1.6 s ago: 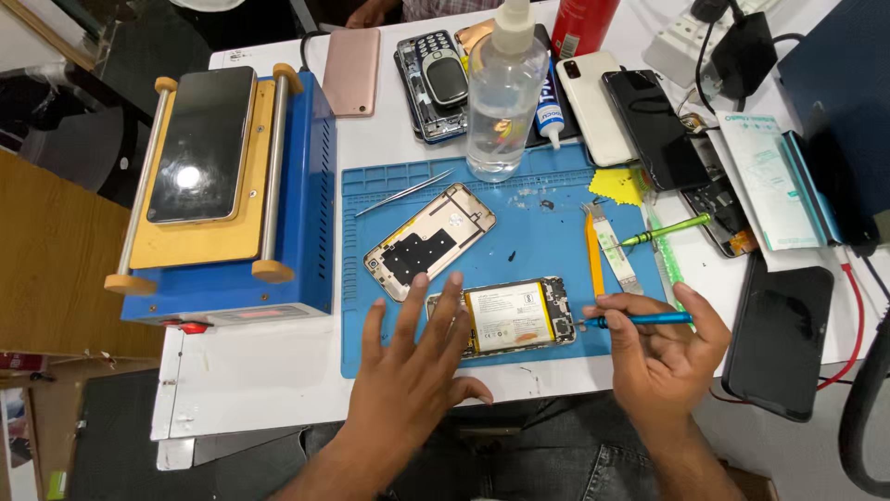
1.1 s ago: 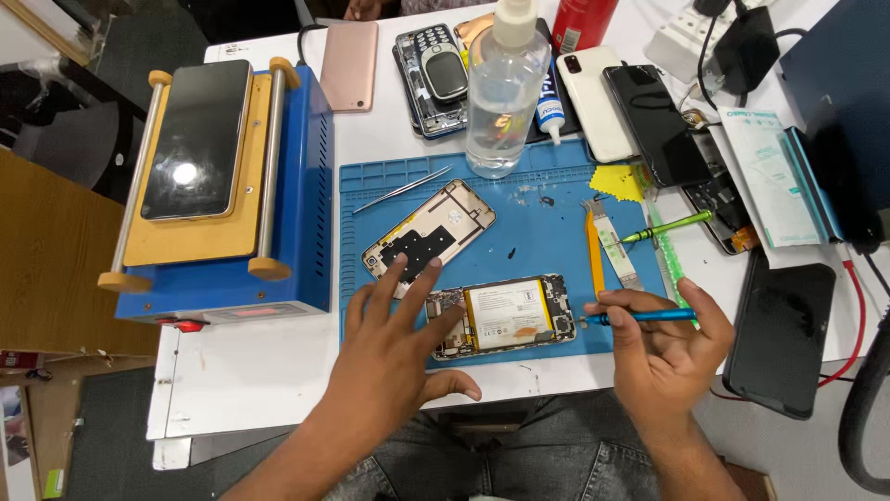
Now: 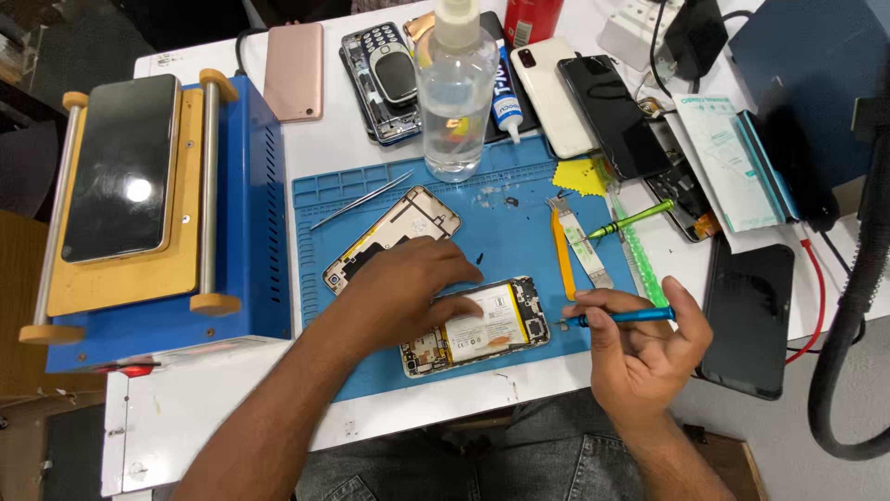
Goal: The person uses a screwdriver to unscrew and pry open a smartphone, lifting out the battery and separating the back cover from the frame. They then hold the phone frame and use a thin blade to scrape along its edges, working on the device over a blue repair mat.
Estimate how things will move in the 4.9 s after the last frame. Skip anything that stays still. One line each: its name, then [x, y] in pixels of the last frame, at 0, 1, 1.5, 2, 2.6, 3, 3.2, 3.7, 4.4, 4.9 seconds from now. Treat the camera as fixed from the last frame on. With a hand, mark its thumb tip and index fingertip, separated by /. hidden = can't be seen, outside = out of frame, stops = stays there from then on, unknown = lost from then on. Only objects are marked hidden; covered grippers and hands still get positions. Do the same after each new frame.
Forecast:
blue metal screwdriver: [617, 317] [639, 280] [611, 275] [596, 278] [579, 268] [558, 257] [559, 255] [557, 255] [538, 257] [523, 261]
left hand: [475, 316]/[473, 286] [532, 319]/[522, 313] [498, 344]/[508, 317] [493, 307]/[522, 289] [477, 297]/[507, 289] [442, 285]/[489, 278] [444, 288]/[491, 279] [458, 283]/[490, 280] [430, 284]/[468, 283] [421, 293]/[458, 281]
right hand: [596, 314]/[656, 281] [617, 280]/[678, 239] [591, 276]/[647, 235] [577, 279]/[630, 237] [561, 268]/[610, 226] [544, 257]/[588, 215] [542, 259]/[587, 215] [539, 256]/[584, 213] [522, 258]/[565, 215] [510, 262]/[550, 219]

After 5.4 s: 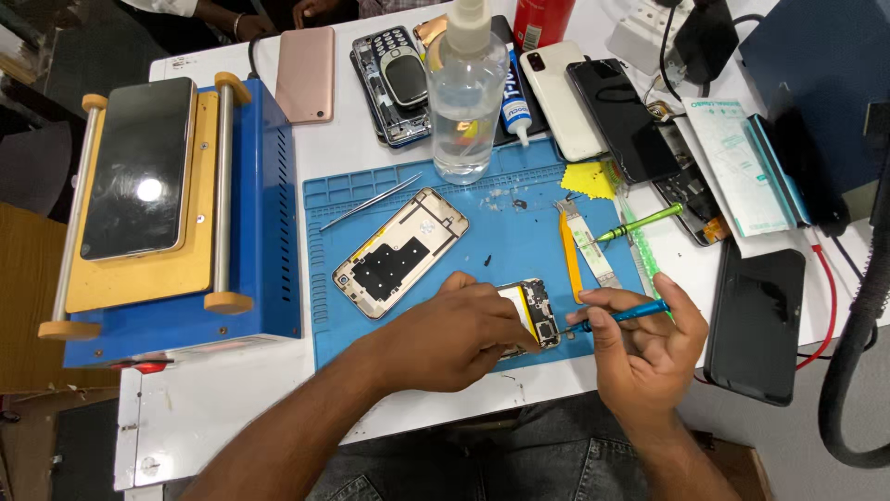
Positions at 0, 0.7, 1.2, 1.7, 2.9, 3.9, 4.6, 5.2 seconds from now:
blue metal screwdriver: [617, 316] [628, 321] [655, 299] [667, 318] [608, 348] [602, 348] [614, 320] [625, 294]
opened smartphone body with battery: [487, 326] [486, 329] [514, 326] [526, 327] [502, 338] [499, 346] [499, 356] [486, 412]
left hand: [500, 360]/[533, 358] [511, 352]/[513, 316] [538, 352]/[547, 310] [555, 354]/[564, 313] [519, 368]/[533, 328] [513, 370]/[524, 335] [515, 377]/[525, 341] [412, 245]/[423, 230]
right hand: [598, 315]/[653, 275] [608, 317]/[674, 284] [625, 299]/[690, 250] [634, 322]/[705, 284] [607, 359]/[624, 318] [595, 360]/[608, 301] [598, 362]/[606, 305] [611, 320]/[629, 267]

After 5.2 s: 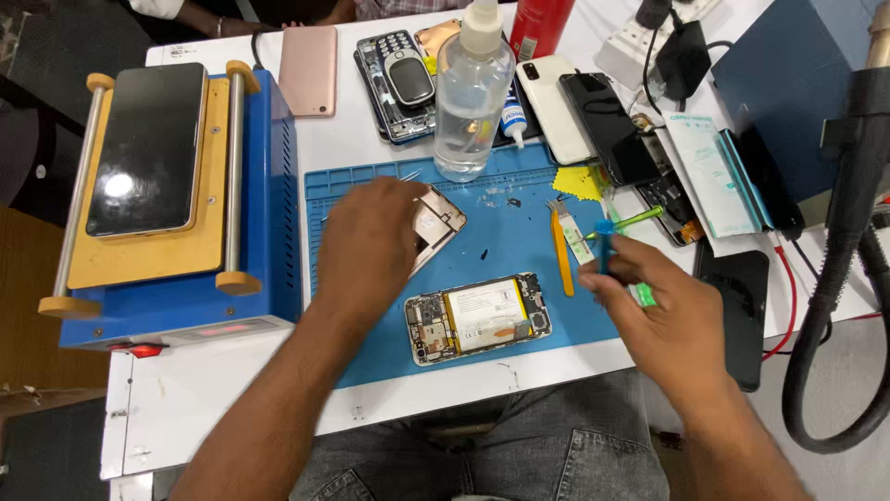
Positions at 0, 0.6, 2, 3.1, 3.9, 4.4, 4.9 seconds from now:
blue metal screwdriver: [604, 253] [530, 268] [588, 332] stops
opened smartphone body with battery: [477, 319] [477, 319] [477, 319] [474, 356] [473, 287] [475, 301] [488, 299]
gold phone back cover: [421, 234] [411, 241] [600, 195] [738, 262] [592, 309] [485, 284] [490, 281]
left hand: [413, 209]/[423, 196] [367, 228]/[364, 222] [414, 296]/[398, 237] [461, 416]/[417, 318] [397, 226]/[473, 198] [399, 242]/[470, 192] [406, 250]/[481, 199]
right hand: [590, 279]/[606, 232] [531, 271]/[539, 242] [614, 260]/[598, 236] [801, 327]/[732, 266] [579, 406]/[614, 316] [475, 369]/[501, 303] [477, 371]/[505, 298]

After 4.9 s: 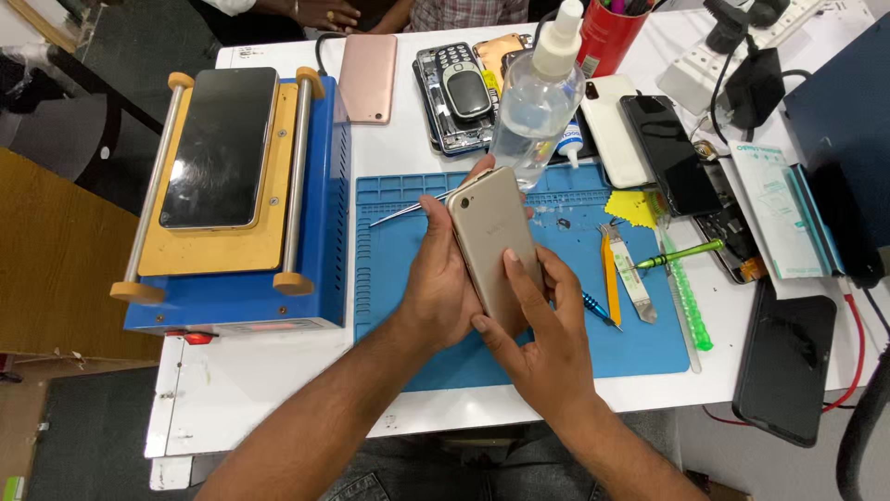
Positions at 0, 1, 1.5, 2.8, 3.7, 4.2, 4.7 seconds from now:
opened smartphone body with battery: [489, 252] [510, 237] [508, 252] [520, 271] [506, 257] [494, 252] [448, 234]
gold phone back cover: [498, 252] [509, 243] [507, 255] [522, 275] [503, 263] [495, 252] [452, 233]
left hand: [417, 199]/[492, 163] [458, 203]/[462, 170] [470, 233]/[459, 212] [499, 279]/[479, 248] [488, 253]/[467, 189] [451, 223]/[512, 201] [404, 198]/[481, 198]
right hand: [476, 324]/[507, 256] [551, 288]/[550, 261] [543, 291]/[550, 256] [590, 311]/[587, 288] [564, 314]/[526, 268] [559, 288]/[517, 256] [462, 303]/[484, 222]

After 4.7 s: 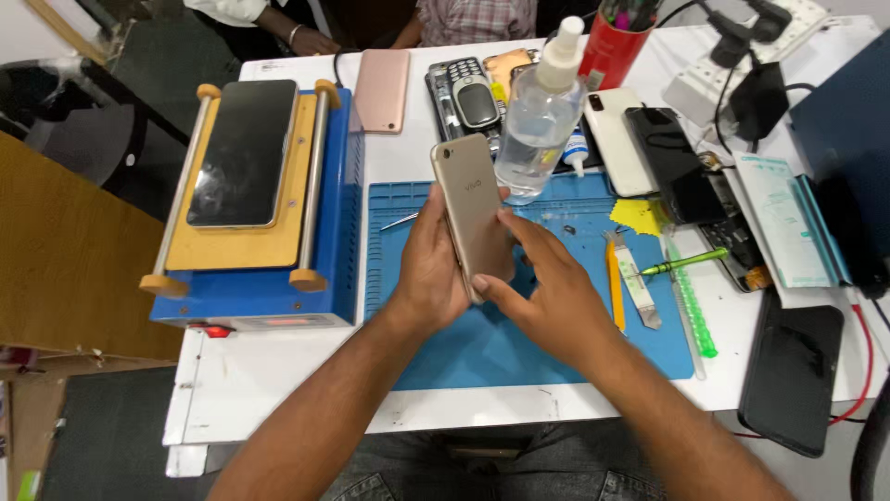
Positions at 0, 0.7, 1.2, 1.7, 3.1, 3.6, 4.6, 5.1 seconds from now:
opened smartphone body with battery: [470, 220] [439, 209] [448, 216] [444, 202] [456, 236] [462, 242] [450, 227] [444, 225]
gold phone back cover: [474, 218] [456, 206] [459, 213] [445, 202] [456, 230] [461, 238] [454, 225] [444, 225]
left hand: [430, 186]/[501, 186] [411, 179]/[474, 184] [420, 188]/[484, 191] [451, 196]/[465, 171] [434, 211]/[485, 193] [443, 214]/[492, 204] [399, 204]/[468, 189] [431, 202]/[462, 173]
right hand: [482, 285]/[504, 209] [452, 276]/[471, 182] [452, 281]/[470, 188] [468, 264]/[481, 191] [470, 289]/[497, 254] [481, 285]/[504, 280] [458, 303]/[472, 222] [461, 291]/[478, 219]

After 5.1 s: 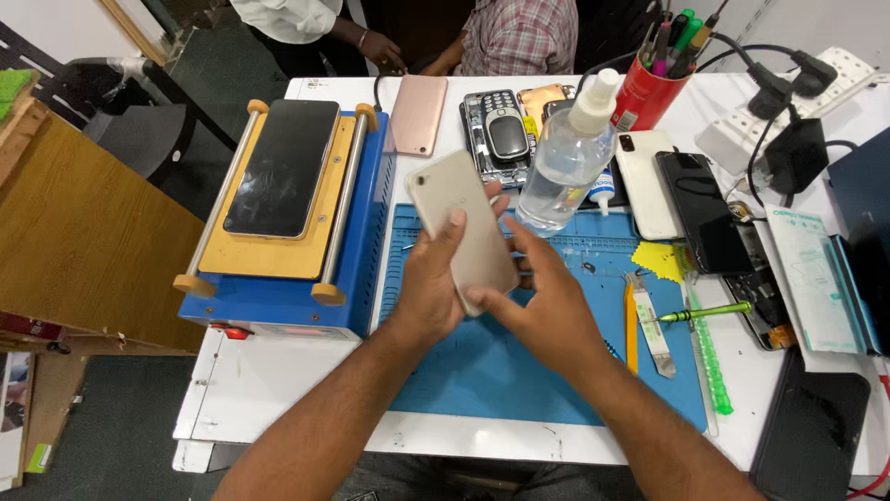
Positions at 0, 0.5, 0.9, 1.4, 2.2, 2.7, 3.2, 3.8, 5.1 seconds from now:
opened smartphone body with battery: [464, 232] [523, 222] [529, 241] [535, 250] [523, 259] [524, 247] [507, 246] [507, 236] [505, 267]
gold phone back cover: [464, 232] [523, 225] [529, 245] [534, 255] [523, 271] [523, 254] [509, 254] [509, 244] [504, 272]
left hand: [454, 209]/[487, 185] [477, 227]/[470, 209] [481, 249]/[474, 233] [499, 269]/[485, 247] [497, 281]/[476, 263] [512, 267]/[507, 253] [487, 253]/[499, 250] [474, 242]/[482, 245] [497, 271]/[489, 261]
right hand: [475, 298]/[498, 231] [567, 240]/[575, 218] [597, 257]/[584, 238] [606, 262]/[592, 253] [630, 289]/[611, 273] [605, 252]/[600, 249] [514, 264]/[522, 247] [528, 263]/[539, 238] [511, 284]/[532, 271]

